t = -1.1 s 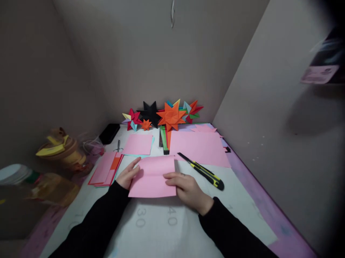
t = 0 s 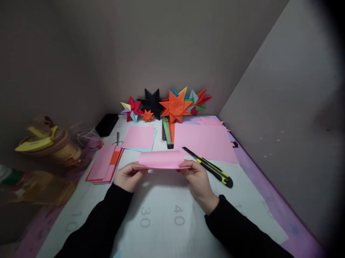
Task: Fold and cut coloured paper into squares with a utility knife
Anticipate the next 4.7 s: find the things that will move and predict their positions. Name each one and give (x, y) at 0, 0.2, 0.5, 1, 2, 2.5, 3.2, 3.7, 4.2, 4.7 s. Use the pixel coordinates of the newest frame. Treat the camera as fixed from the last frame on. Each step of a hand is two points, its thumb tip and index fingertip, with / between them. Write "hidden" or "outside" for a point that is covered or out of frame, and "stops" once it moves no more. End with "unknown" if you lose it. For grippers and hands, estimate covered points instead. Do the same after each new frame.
folded pink paper sheet: (161, 161) (162, 161) (162, 162) (159, 168) (157, 170) (157, 170) (151, 171) (151, 171) (155, 171) (157, 171)
left hand: (147, 170)/(146, 170) (148, 170)/(143, 175) (150, 169)/(141, 176) (166, 198)/(170, 182) (176, 220)/(174, 185) unknown
right hand: (180, 170)/(181, 168) (181, 169)/(184, 172) (179, 167)/(186, 171) (178, 178)/(178, 177) (181, 171)/(171, 168) (176, 172)/(171, 169) (158, 171)/(160, 175) (158, 171)/(159, 174) (165, 164)/(161, 165) (174, 210)/(167, 187)

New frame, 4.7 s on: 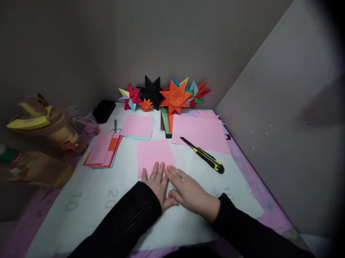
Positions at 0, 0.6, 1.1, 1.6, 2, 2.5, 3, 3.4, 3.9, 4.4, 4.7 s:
folded pink paper sheet: (156, 157) (157, 158) (156, 158) (157, 157) (158, 158) (157, 151) (160, 152) (164, 155) (160, 148) stops
left hand: (178, 201)/(169, 169) (154, 203)/(141, 176) (148, 194)/(136, 179) (147, 173)/(145, 157) (148, 166)/(141, 166) (139, 148)/(136, 151) (148, 161)/(129, 136) (148, 159)/(124, 136) (150, 156)/(147, 149) (147, 154)/(145, 147) (148, 154)/(145, 147)
right hand: (171, 192)/(165, 172) (158, 197)/(161, 171) (179, 175)/(180, 172) (179, 155)/(176, 149) (176, 156)/(175, 148) (174, 159)/(178, 161) (179, 156)/(188, 142) (175, 159)/(171, 154) (175, 156)/(171, 153) (178, 155)/(172, 157) (177, 154)/(176, 160)

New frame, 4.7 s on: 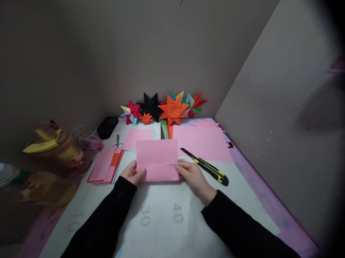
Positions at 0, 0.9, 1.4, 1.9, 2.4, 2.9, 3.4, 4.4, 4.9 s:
folded pink paper sheet: (157, 161) (155, 165) (155, 167) (158, 166) (159, 166) (160, 166) (154, 167) stops
pink and orange paper strip: (102, 164) (102, 164) (102, 164) (102, 164) (102, 164) (102, 164) (102, 164) (102, 164) (107, 157)
left hand: (148, 168)/(145, 161) (177, 215)/(172, 180) (179, 215)/(172, 181) (160, 173)/(157, 166) (156, 169)/(152, 172) (156, 169)/(152, 172) (176, 201)/(174, 179) (131, 188)/(131, 186) (114, 165)/(111, 166)
right hand: (176, 166)/(176, 173) (173, 169)/(172, 155) (180, 171)/(172, 168) (173, 167)/(166, 158) (178, 164)/(169, 160) (173, 167)/(167, 161) (173, 168)/(165, 162) (174, 168)/(168, 163) (173, 169)/(169, 166)

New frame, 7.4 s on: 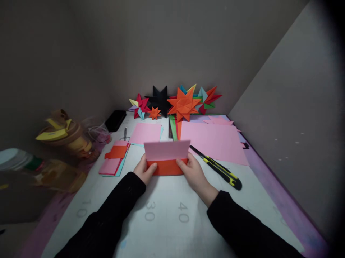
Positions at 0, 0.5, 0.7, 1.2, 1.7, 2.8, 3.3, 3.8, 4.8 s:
folded pink paper sheet: (167, 152) (167, 159) (168, 152) (159, 146) (162, 145) (164, 150) (171, 152) (172, 149) (175, 151)
pink and orange paper strip: (167, 168) (165, 165) (167, 166) (161, 165) (163, 161) (168, 161) (171, 166) (171, 167) (173, 195)
left hand: (157, 164)/(154, 153) (156, 164)/(154, 155) (156, 164)/(154, 153) (153, 163)/(151, 154) (159, 168)/(155, 163) (165, 170)/(161, 165) (165, 174)/(163, 170) (159, 167)/(148, 157) (148, 158)/(145, 156)
right hand: (179, 160)/(177, 153) (178, 164)/(176, 157) (177, 162)/(177, 154) (179, 160)/(181, 166) (181, 160)/(181, 164) (191, 159)/(194, 162) (184, 163)/(182, 159) (185, 163)/(183, 160) (191, 157)/(190, 158)

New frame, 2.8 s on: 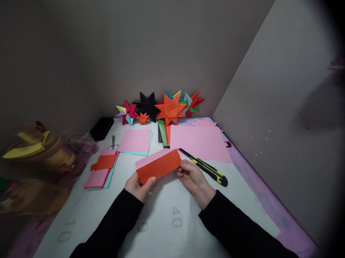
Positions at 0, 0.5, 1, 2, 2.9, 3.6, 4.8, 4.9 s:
folded pink paper sheet: (154, 156) (161, 158) (161, 154) (164, 156) (179, 146) (154, 160) (156, 163) (157, 164)
pink and orange paper strip: (158, 166) (162, 171) (162, 173) (165, 201) (103, 164) (96, 169) stops
yellow and black utility knife: (206, 168) (206, 168) (206, 168) (206, 168) (206, 168) (206, 168) (199, 160) (197, 162)
left hand: (156, 177)/(152, 171) (156, 181)/(154, 176) (149, 174)/(138, 165) (138, 166)/(135, 164) (99, 169)/(95, 174) (151, 173)/(142, 157) (171, 210)/(169, 180) (171, 210)/(170, 180)
right hand: (180, 163)/(183, 165) (174, 167)/(172, 163) (175, 167)/(173, 164) (180, 160)/(179, 161) (188, 157)/(188, 155) (175, 163)/(170, 162) (199, 166)/(198, 159) (198, 167)/(195, 159)

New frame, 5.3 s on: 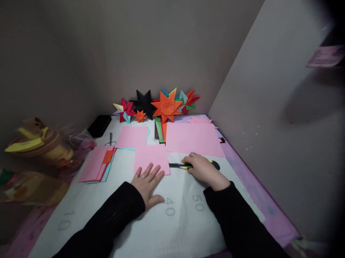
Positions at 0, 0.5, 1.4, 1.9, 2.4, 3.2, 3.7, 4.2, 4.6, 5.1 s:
folded pink paper sheet: (152, 159) (152, 159) (152, 159) (152, 160) (153, 158) (150, 165) stops
yellow and black utility knife: (192, 166) (192, 173) (193, 179) (191, 180) (191, 183) (192, 173) (188, 176) (185, 177) (183, 179) (181, 182)
left hand: (165, 200)/(163, 173) (164, 199)/(164, 172) (164, 199)/(161, 169) (164, 199)/(161, 169) (152, 175)/(153, 163) (145, 176)/(154, 173) (147, 175)/(155, 172) stops
right hand: (191, 168)/(183, 163) (191, 176)/(184, 174) (192, 181)/(186, 179) (188, 182)/(183, 180) (189, 183)/(184, 182) (189, 175)/(180, 173) (187, 178)/(179, 177) (185, 178)/(177, 177) (182, 180)/(175, 179) (179, 182)/(173, 182)

